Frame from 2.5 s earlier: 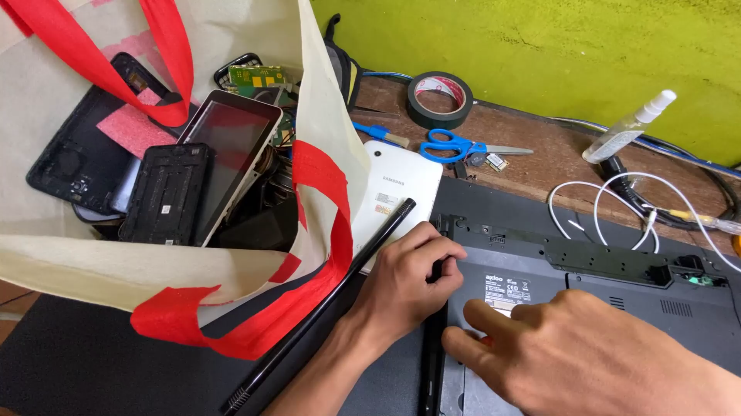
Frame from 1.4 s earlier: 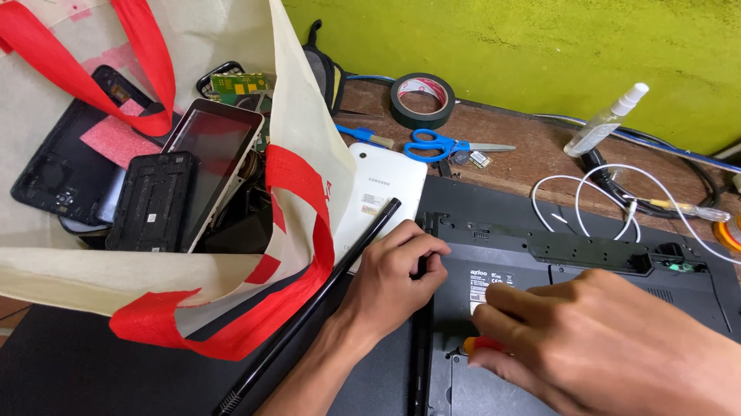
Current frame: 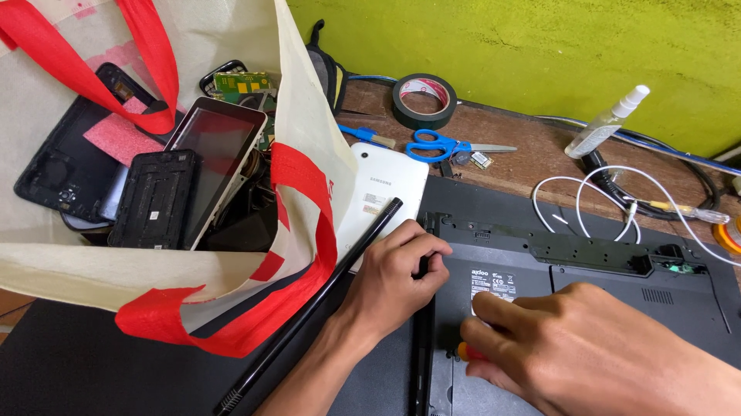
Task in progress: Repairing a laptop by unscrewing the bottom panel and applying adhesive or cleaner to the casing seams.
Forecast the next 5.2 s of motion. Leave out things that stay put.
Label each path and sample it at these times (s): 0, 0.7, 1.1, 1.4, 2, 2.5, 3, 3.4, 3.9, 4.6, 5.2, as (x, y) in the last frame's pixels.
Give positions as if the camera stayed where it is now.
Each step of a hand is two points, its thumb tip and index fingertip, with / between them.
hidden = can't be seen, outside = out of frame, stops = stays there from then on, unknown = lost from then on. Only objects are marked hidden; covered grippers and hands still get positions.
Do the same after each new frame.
red and yellow screwdriver: (469, 351) (468, 334) (455, 351) (457, 350) (462, 346) (466, 346) (454, 354) (502, 350) (559, 344) (498, 341) (495, 343)
right hand: (465, 364)/(492, 348) (462, 349)/(477, 350) (495, 346)/(469, 338) (440, 357)/(485, 336) (457, 348)/(457, 323) (467, 354)/(486, 334) (455, 357)/(471, 345) (455, 358)/(496, 340) (563, 353)/(555, 337) (488, 355)/(495, 352) (481, 358)/(497, 352)

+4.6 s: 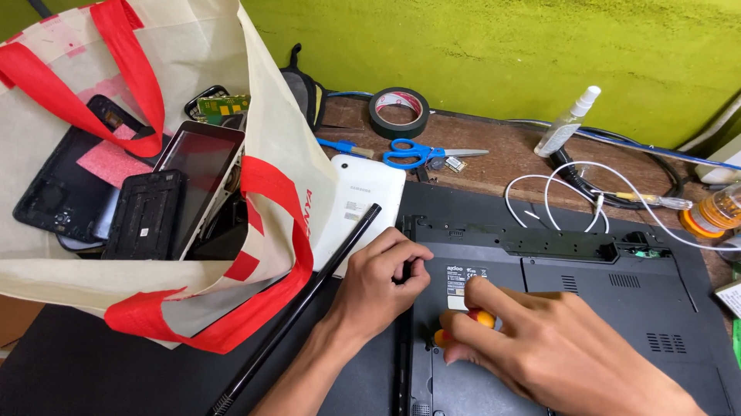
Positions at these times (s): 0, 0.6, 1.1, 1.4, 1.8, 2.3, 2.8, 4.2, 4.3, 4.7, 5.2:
red and yellow screwdriver: (465, 327) (463, 329) (440, 339) (448, 334) (453, 329) (456, 328) (456, 329) (467, 320) (479, 314) (514, 295) (526, 292)
left hand: (415, 263)/(428, 258) (415, 263)/(428, 258) (417, 267)/(430, 260) (415, 262)/(430, 258) (415, 260)/(429, 257) (416, 261)/(429, 257) (415, 262)/(429, 257) (419, 280)/(433, 281) (422, 292)/(436, 296) (454, 322)/(465, 303) (469, 315)/(471, 306)
right hand: (456, 340)/(463, 337) (451, 344)/(465, 337) (467, 343)/(453, 337) (427, 361)/(459, 333) (427, 353)/(464, 322) (428, 354)/(464, 320) (429, 354)/(462, 319) (439, 347)/(481, 319) (452, 344)/(488, 310) (485, 322)/(507, 290) (501, 312)/(523, 291)

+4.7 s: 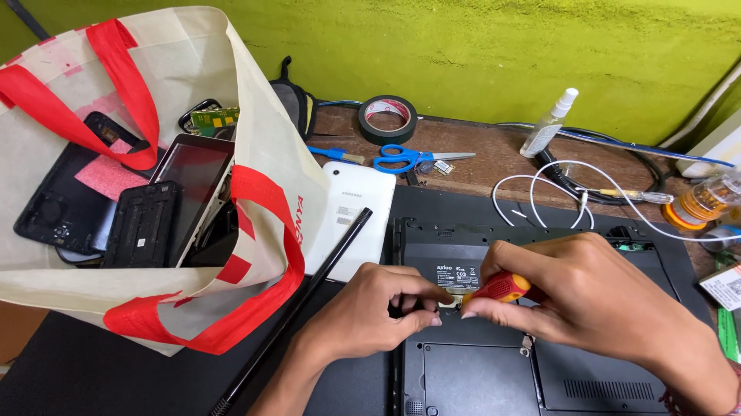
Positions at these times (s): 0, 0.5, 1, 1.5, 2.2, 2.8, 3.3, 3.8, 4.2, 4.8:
red and yellow screwdriver: (496, 290) (507, 287) (634, 310) (674, 367) (651, 383) (653, 392) (662, 402) (690, 402) (698, 395) (686, 396)
tiny black screw: (446, 306) (489, 306) hidden hidden hidden hidden hidden hidden hidden hidden
left hand: (441, 319)/(452, 301) (456, 312)/(458, 304) (475, 311)/(492, 299) (582, 394)/(590, 395) outside outside outside outside outside outside
right hand: (469, 317)/(490, 286) (484, 307)/(504, 286) (618, 325)/(628, 305) (665, 376)/(671, 366) (641, 394)/(649, 382) (645, 400)/(653, 384) (660, 413)/(659, 390) (696, 415)/(685, 397) (700, 407)/(692, 387) (682, 407)/(678, 388)

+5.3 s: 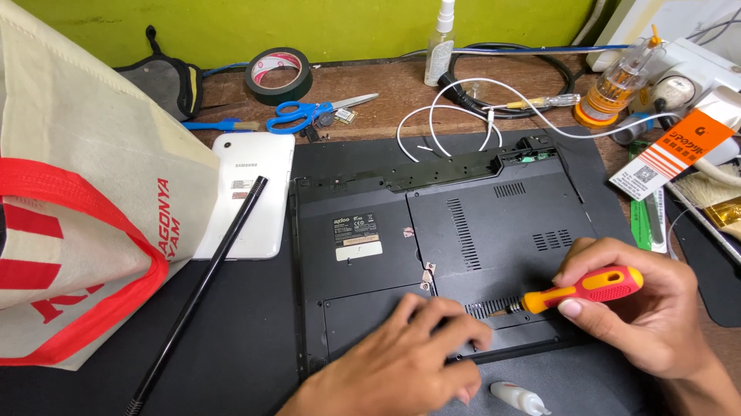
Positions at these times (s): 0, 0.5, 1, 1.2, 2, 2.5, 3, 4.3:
red and yellow screwdriver: (570, 292) (554, 293) (545, 306) (560, 297) (545, 298) (541, 302) (543, 294) (543, 321)
left hand: (467, 388)/(462, 382) outside/(463, 408) outside/(480, 386) (502, 405)/(486, 389) (467, 387)/(455, 380) (476, 385)/(456, 412) (459, 361)/(463, 361) (449, 338)/(457, 336)
right hand: (566, 304)/(563, 286) (540, 302)/(545, 290) (529, 311)/(534, 300) (541, 305)/(548, 292) (528, 304)/(534, 294) (523, 309)/(527, 299) (529, 300)/(536, 289) (537, 328)/(533, 314)

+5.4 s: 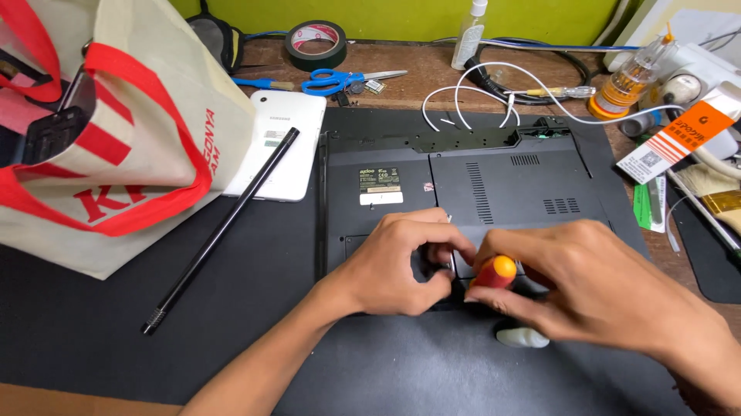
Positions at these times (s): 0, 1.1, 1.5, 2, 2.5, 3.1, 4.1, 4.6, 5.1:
red and yellow screwdriver: (493, 275) (494, 260) (515, 272) (513, 267) (513, 270) (500, 284) (504, 272) stops
left hand: (439, 274)/(470, 266) (474, 297)/(501, 257) (505, 317)/(505, 270) (502, 317)/(504, 264) (460, 333)/(473, 278) (453, 323)/(453, 288) (457, 329)/(463, 299) (457, 327)/(460, 298) (460, 319)/(458, 298)
right hand: (477, 297)/(500, 285) (481, 290)/(529, 255) (483, 283)/(550, 274) (480, 276)/(547, 271) (495, 286)/(511, 268) (526, 288)/(504, 279) (505, 288)/(533, 276) (503, 290)/(527, 272) (500, 291)/(528, 276)

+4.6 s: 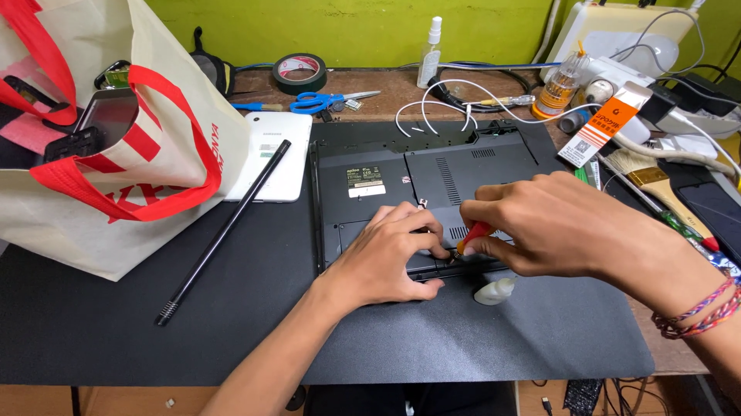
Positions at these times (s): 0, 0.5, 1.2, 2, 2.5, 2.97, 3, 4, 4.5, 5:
red and yellow screwdriver: (472, 235) (471, 237) (465, 245) (462, 246) stops
left hand: (440, 287)/(440, 262) (442, 279)/(439, 262) (437, 279)/(436, 262) (436, 281)/(438, 262) (436, 284)/(439, 259) (436, 284)/(441, 262) (437, 284)/(444, 262) (438, 284)/(439, 259) (436, 283)/(443, 261) (427, 267)/(443, 263)
right hand: (473, 247)/(490, 231) (471, 248)/(492, 234) (481, 244)/(488, 234) (458, 252)/(496, 234) (442, 244)/(470, 232) (451, 248)/(465, 225) (454, 251)/(460, 226) (438, 249)/(488, 235) (464, 266)/(464, 226) (461, 254)/(477, 242)

